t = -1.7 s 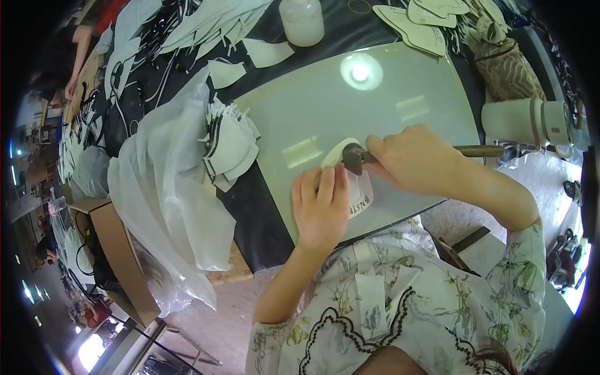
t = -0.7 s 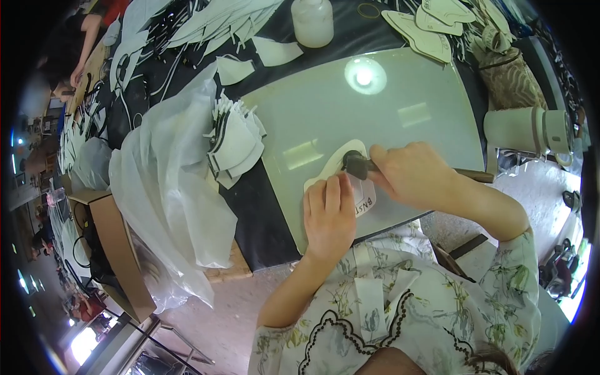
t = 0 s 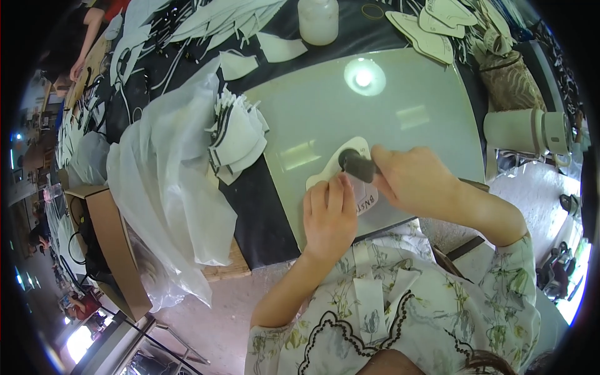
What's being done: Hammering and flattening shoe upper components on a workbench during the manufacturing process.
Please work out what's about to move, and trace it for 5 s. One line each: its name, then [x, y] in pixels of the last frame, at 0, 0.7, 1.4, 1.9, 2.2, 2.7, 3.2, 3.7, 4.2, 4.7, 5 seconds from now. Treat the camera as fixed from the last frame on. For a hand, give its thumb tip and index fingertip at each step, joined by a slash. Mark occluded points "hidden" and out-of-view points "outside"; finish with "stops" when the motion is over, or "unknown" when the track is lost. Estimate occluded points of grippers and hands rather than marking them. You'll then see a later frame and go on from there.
wooden-handled hammer: [403, 172] [400, 174] [401, 158] [399, 150] [395, 160] [382, 184] [393, 152] [406, 154] [402, 156] [386, 173] [383, 167]
white shoe piece with black trim: [357, 187] [355, 189] [356, 191] [350, 195] [349, 196] [350, 189] [349, 187] [350, 183] [350, 183] [344, 184] [351, 178]
left hand: [345, 194]/[342, 177] [339, 194]/[339, 184] [344, 201]/[338, 186] [345, 209]/[335, 199] [347, 209]/[333, 204] [342, 210]/[333, 202] [335, 210]/[328, 198] [327, 204]/[321, 192] [331, 167]/[330, 166] [327, 206]/[317, 196] [335, 201]/[333, 200]
right hand: [367, 179]/[387, 166] [368, 174]/[390, 165] [371, 180]/[383, 164] [368, 187]/[376, 167] [358, 198]/[368, 177] [356, 195]/[366, 180] [361, 170]/[381, 158] [372, 159]/[387, 152] [383, 149]/[387, 161] [361, 153]/[360, 160] [362, 153]/[357, 151]

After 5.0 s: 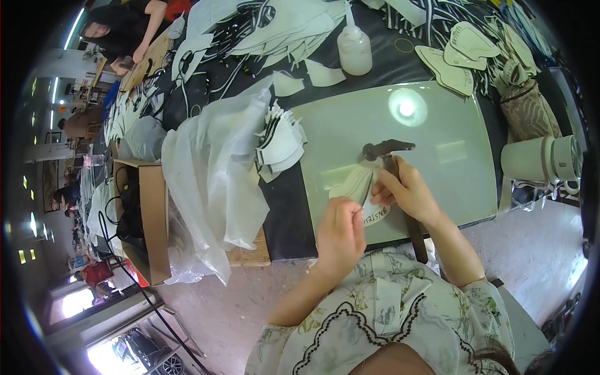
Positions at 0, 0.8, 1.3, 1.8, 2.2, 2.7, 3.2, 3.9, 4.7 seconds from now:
wooden-handled hammer: [399, 187] [451, 149] stops
cream lettered template: [361, 197] [361, 197] [361, 197] [361, 197] [361, 197] [361, 197] [361, 197] [353, 187] [398, 97]
white shoe piece with black trim: [369, 192] [280, 141] stops
shoe piece, white with glossy black face: [323, 74] [323, 74] [314, 80] [380, 165] [392, 168] [427, 152] stops
white shoe piece with black trim: [287, 84] [287, 84] [287, 84] [287, 84] [289, 90] [285, 89] [373, 166] [402, 168] [428, 171]
left hand: [353, 209]/[350, 207] [287, 81]/[276, 70] [308, 81]/[303, 75] [348, 134]/[343, 121] [286, 93]/[271, 69] [278, 86]/[270, 81] [359, 172]/[351, 145] [367, 214]/[352, 172] [442, 102]/[435, 72]
right hand: [381, 172]/[379, 171] [431, 133]/[442, 129] [427, 140]/[438, 133] [396, 165]/[397, 162] [402, 169]/[405, 167] [437, 161]/[452, 144] [388, 161]/[387, 155] [421, 163]/[421, 153] [445, 173]/[447, 167]

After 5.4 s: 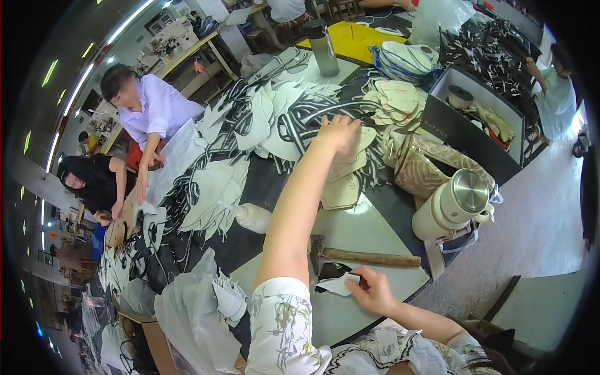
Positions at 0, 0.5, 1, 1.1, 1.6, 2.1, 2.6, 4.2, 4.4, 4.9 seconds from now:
cream lettered template: [354, 142] [353, 143] [284, 296] [294, 316] [296, 318] [295, 318] [295, 319] [294, 324] stops
white shoe piece with black trim: [337, 285] [336, 289] [349, 267] [332, 280] [294, 317] [291, 323] [290, 322] [293, 323] [289, 324] [293, 327]
left hand: [344, 153]/[355, 122] [345, 145]/[352, 124] [272, 295]/[266, 293] [282, 315]/[278, 315] [304, 342]/[296, 336] [300, 341]/[296, 337] [299, 341]/[296, 336] [309, 341]/[306, 330] [309, 342]/[306, 330] [290, 323]/[294, 317]
right hand: [346, 284]/[351, 276] [346, 288]/[350, 279] [359, 266]/[363, 260] [348, 274]/[351, 268] [314, 312]/[324, 314] [312, 321]/[323, 328] [309, 321]/[321, 328] [326, 322]/[333, 314] [319, 333]/[311, 326] [324, 329]/[310, 321]

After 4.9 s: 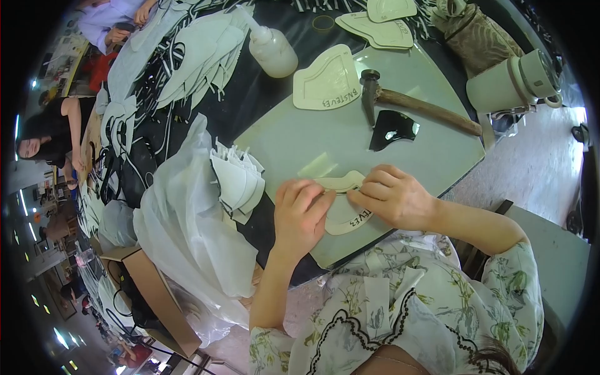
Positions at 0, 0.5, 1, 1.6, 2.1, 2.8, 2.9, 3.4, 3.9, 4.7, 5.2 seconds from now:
wooden-handled hammer: [415, 106] [415, 106] [415, 106] [414, 102] [406, 184] [397, 190] [397, 190] [395, 188] [391, 187] [395, 188] [389, 188]
left hand: [323, 204]/[331, 193] [325, 215]/[334, 199] [325, 218]/[332, 198] [323, 213]/[333, 195] [326, 212]/[335, 195] [324, 214]/[326, 199] [326, 214]/[328, 197] [324, 216]/[323, 202] [318, 213]/[318, 196] [322, 196]/[319, 196] [330, 212]/[325, 197]
right hand: [373, 208]/[356, 197] [372, 209]/[352, 196] [374, 204]/[348, 192] [414, 106]/[400, 82] [391, 195]/[405, 186] [374, 203]/[391, 189] [374, 204]/[391, 189] [371, 201]/[387, 186] stops

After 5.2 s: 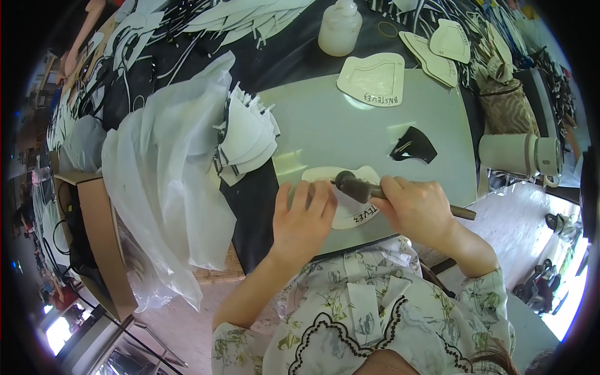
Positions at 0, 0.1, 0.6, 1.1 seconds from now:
wooden-handled hammer: [394, 197] [397, 195] [397, 198] [388, 176]
left hand: [325, 202]/[329, 185] [329, 204]/[328, 182] [329, 188]/[321, 165] [322, 197]/[303, 179]
right hand: [374, 201]/[394, 194] [376, 199]/[396, 193] [377, 201]/[396, 195] [366, 182]/[386, 174]

